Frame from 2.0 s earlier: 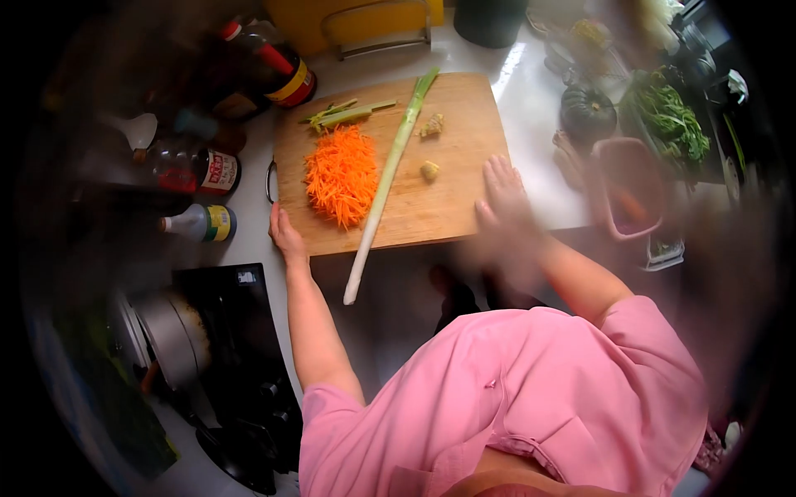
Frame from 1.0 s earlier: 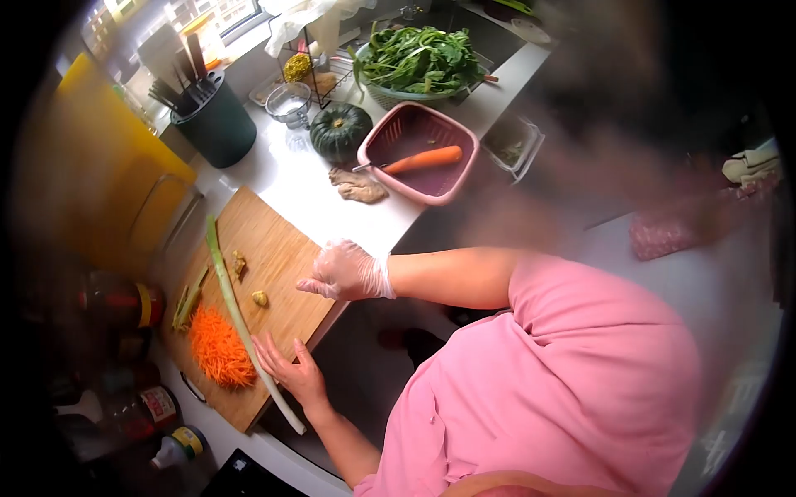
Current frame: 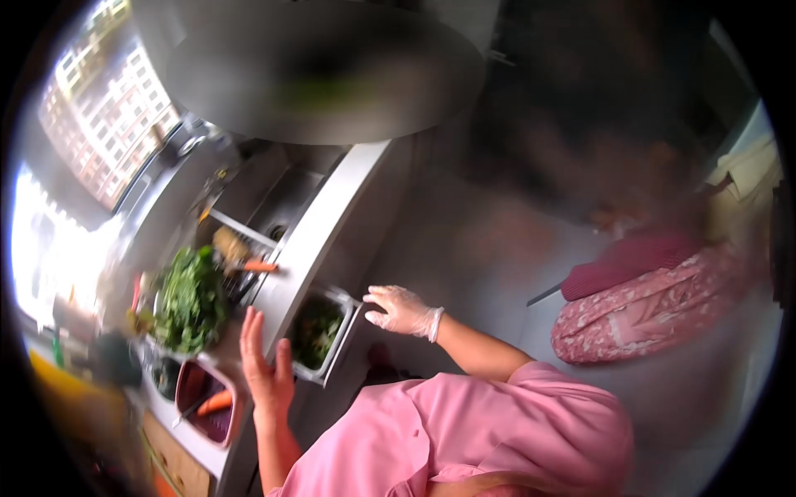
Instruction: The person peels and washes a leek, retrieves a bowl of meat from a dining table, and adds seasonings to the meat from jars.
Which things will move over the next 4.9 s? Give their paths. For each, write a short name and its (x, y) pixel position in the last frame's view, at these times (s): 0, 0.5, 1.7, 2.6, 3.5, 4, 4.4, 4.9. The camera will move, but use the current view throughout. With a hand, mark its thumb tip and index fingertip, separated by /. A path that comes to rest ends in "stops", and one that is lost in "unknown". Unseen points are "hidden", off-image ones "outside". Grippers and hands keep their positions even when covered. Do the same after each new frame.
left hand: (283, 343)/(260, 315) (370, 37)/(370, 6) (617, 26)/(616, 15) (684, 178)/(681, 177) (705, 169)/(702, 168) (698, 176)/(696, 179) (700, 172)/(700, 173) (704, 170)/(704, 170)
right hand: (368, 316)/(367, 297) (498, 208)/(501, 207) (637, 210)/(635, 218) (693, 252)/(690, 256) (713, 259)/(712, 260) (699, 257)/(699, 258) (713, 242)/(711, 244) (724, 208)/(723, 209)

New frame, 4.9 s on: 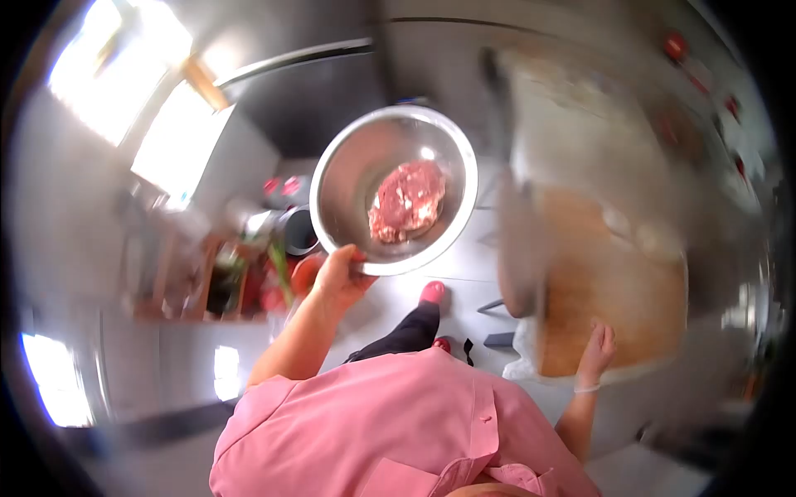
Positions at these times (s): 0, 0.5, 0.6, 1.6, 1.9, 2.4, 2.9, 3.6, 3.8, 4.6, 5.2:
steel bowl with raw meat: (393, 190) (218, 424) (219, 439) (150, 402) (157, 402) (160, 406) (165, 414) (145, 431) (139, 432) (123, 406) (123, 401)
left hand: (360, 253)/(364, 254) (249, 459)/(249, 458) (246, 466)/(246, 466) (165, 422)/(166, 418) (171, 418)/(172, 413) (169, 400)/(169, 400) (170, 401)/(172, 403) (152, 433)/(153, 433) (148, 438)/(149, 437) (123, 417)/(124, 415) (119, 414)/(125, 412)
right hand: (599, 327)/(595, 326) (287, 364)/(289, 364) (266, 381)/(267, 381) (148, 363)/(151, 364) (156, 343)/(160, 345) (134, 323)/(138, 322) (141, 349)/(144, 350) (126, 401)/(132, 404) (120, 406)/(125, 410) (112, 388)/(114, 390) (111, 386)/(113, 386)

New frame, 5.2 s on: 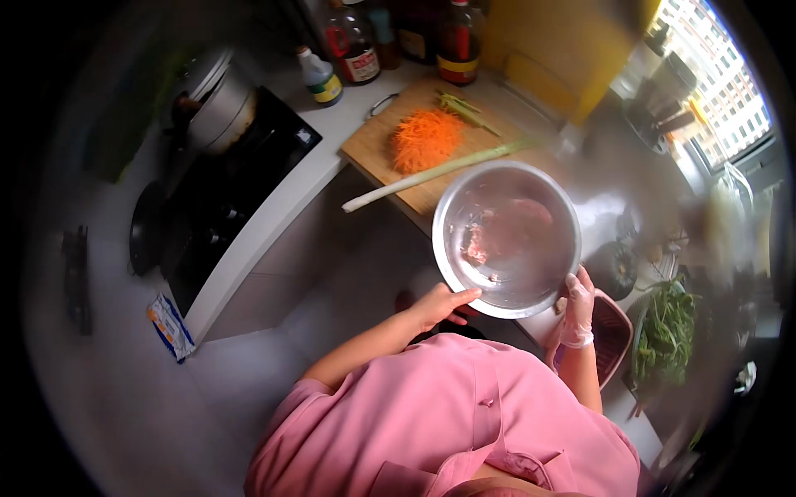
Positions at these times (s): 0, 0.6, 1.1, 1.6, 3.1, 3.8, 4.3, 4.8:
glass jar of brown spice: hidden hidden hidden hidden (64, 262) (193, 241) (287, 257) (330, 284)
black jar lid: hidden hidden hidden hidden hidden (185, 229) (289, 254) (338, 288)
left hand: (479, 290)/(479, 293) (437, 279)/(435, 278) (356, 288)/(359, 283) (208, 259)/(211, 252) (63, 246)/(49, 255) (187, 276)/(164, 197) (300, 287)/(298, 241) (330, 317)/(352, 279)
right hand: (569, 277)/(563, 261) (575, 253)/(569, 237) (573, 210)/(577, 189) (469, 195)/(474, 185) (224, 229)/(210, 219) (187, 276)/(197, 229) (266, 298)/(312, 247) (318, 296)/(351, 276)

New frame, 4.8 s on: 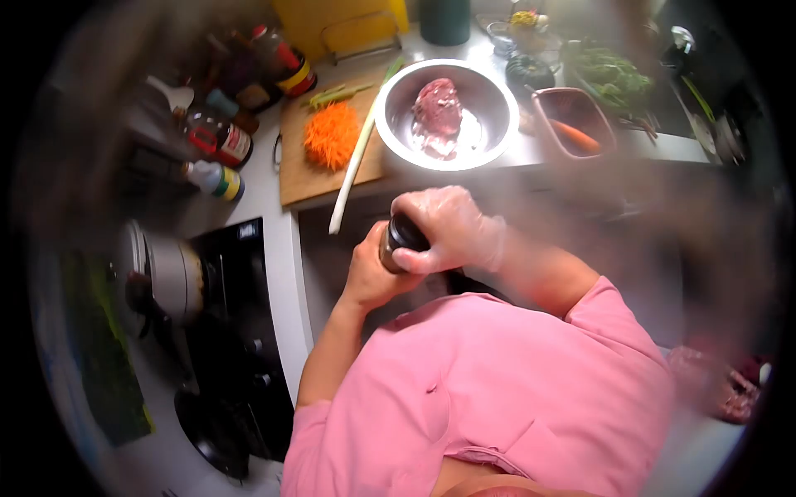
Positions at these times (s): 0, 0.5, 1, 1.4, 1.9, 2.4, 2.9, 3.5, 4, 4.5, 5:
glass jar of brown spice: (397, 250) (392, 257) (370, 255) (358, 258) (357, 263) (348, 258) (358, 252) (360, 226) (353, 201) (346, 202) (340, 201)
black jar lid: (409, 232) (402, 212) (354, 219) (332, 230) (337, 234) (322, 234) (331, 231) (332, 202) (329, 182) (318, 188) (311, 187)
small clear plastic spoon: hidden (382, 251) (367, 253) (363, 252) (361, 254) (355, 261) (369, 247) (374, 229) (441, 96) (435, 84) (385, 139)
left hand: (425, 267)/(405, 230) (408, 293)/(390, 224) (393, 276)/(351, 235) (383, 273)/(338, 234) (381, 272)/(340, 232) (366, 262)/(324, 230) (375, 257)/(336, 225) (383, 235)/(338, 201) (373, 211)/(335, 176) (370, 208)/(327, 184) (365, 206)/(316, 185)
right hand: (403, 255)/(406, 216) (410, 203)/(382, 202) (385, 244)/(391, 235) (379, 242)/(380, 237) (381, 236)/(385, 227) (387, 251)/(382, 246) (410, 259)/(395, 252) (420, 245)/(394, 241) (461, 104)/(457, 99) (452, 78)/(452, 75) (410, 108)/(407, 101)

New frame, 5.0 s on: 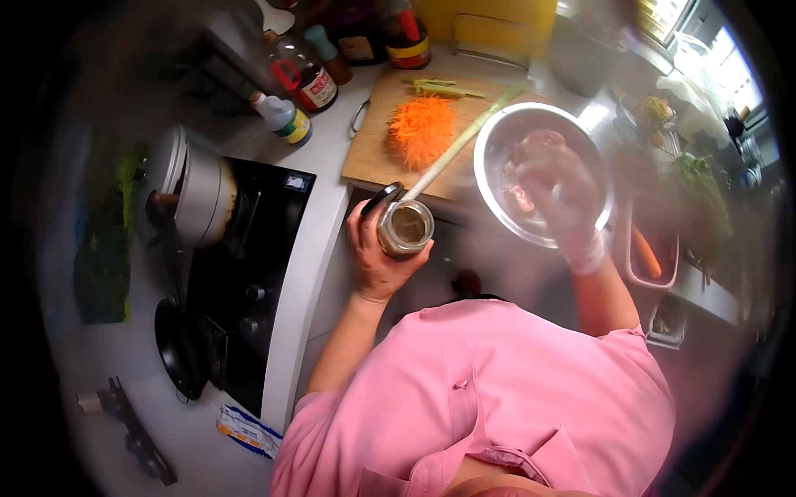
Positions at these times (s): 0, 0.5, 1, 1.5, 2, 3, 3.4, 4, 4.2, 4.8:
glass jar of brown spice: (405, 229) (378, 254) (397, 241) (441, 201) (443, 198) (389, 239) (348, 284) (297, 328) (281, 347) (281, 374)
black jar lid: (382, 199) (347, 233) (367, 216) (422, 168) (422, 168) (358, 217) (313, 262) (249, 311) (229, 344) (252, 401)
small clear plastic spoon: (482, 193) (376, 254) (401, 244) (530, 202) (556, 155) (417, 251) (341, 301) (287, 353) (269, 374) hidden
left hand: (427, 242)/(388, 203) (386, 263)/(342, 233) (407, 252)/(367, 213) (465, 217)/(430, 172) (466, 211)/(433, 167) (405, 252)/(355, 223) (362, 297)/(301, 273) (301, 370)/(267, 313) (289, 390)/(244, 334) (282, 415)/(254, 368)
right hand: (526, 182)/(528, 175) (415, 262)/(405, 258) (440, 269)/(429, 260) (541, 226)/(541, 218) (567, 143)/(566, 141) (409, 258)/(394, 248) (305, 263)/(290, 238) (254, 328)/(225, 323) (257, 387)/(207, 349) (278, 412)/(223, 414)

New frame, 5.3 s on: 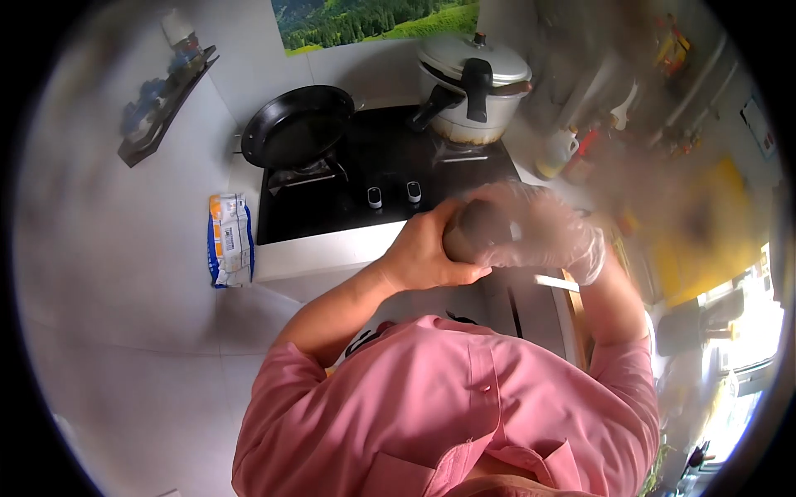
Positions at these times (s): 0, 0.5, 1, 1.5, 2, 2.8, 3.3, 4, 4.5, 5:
glass jar of brown spice: (473, 236) (401, 158) (171, 47) (176, 80) (177, 87) (177, 87) hidden hidden hidden hidden
black jar lid: (485, 226) (408, 139) (163, 31) (169, 62) (172, 75) (172, 75) hidden hidden hidden hidden
white can with blue lid: (178, 27) (178, 27) (178, 27) (178, 27) (177, 24) outside (544, 243) (592, 389) (597, 377) (602, 364)
left hand: (480, 271)/(477, 217) (438, 183)/(389, 136) (180, 31)/(155, 41) (181, 64)/(163, 64) (189, 21)/(171, 37) outside (525, 265)/(544, 219) (575, 394)/(609, 380) (578, 384)/(615, 369) (572, 376)/(609, 355)
right hand: (480, 264)/(482, 198) (553, 217)/(524, 143) (489, 173)/(492, 160) (457, 138)/(462, 131) (468, 140)/(472, 136) (482, 150)/(477, 137) (543, 259)/(575, 234) (600, 399)/(603, 397) (607, 385)/(610, 386) (619, 372)/(623, 369)

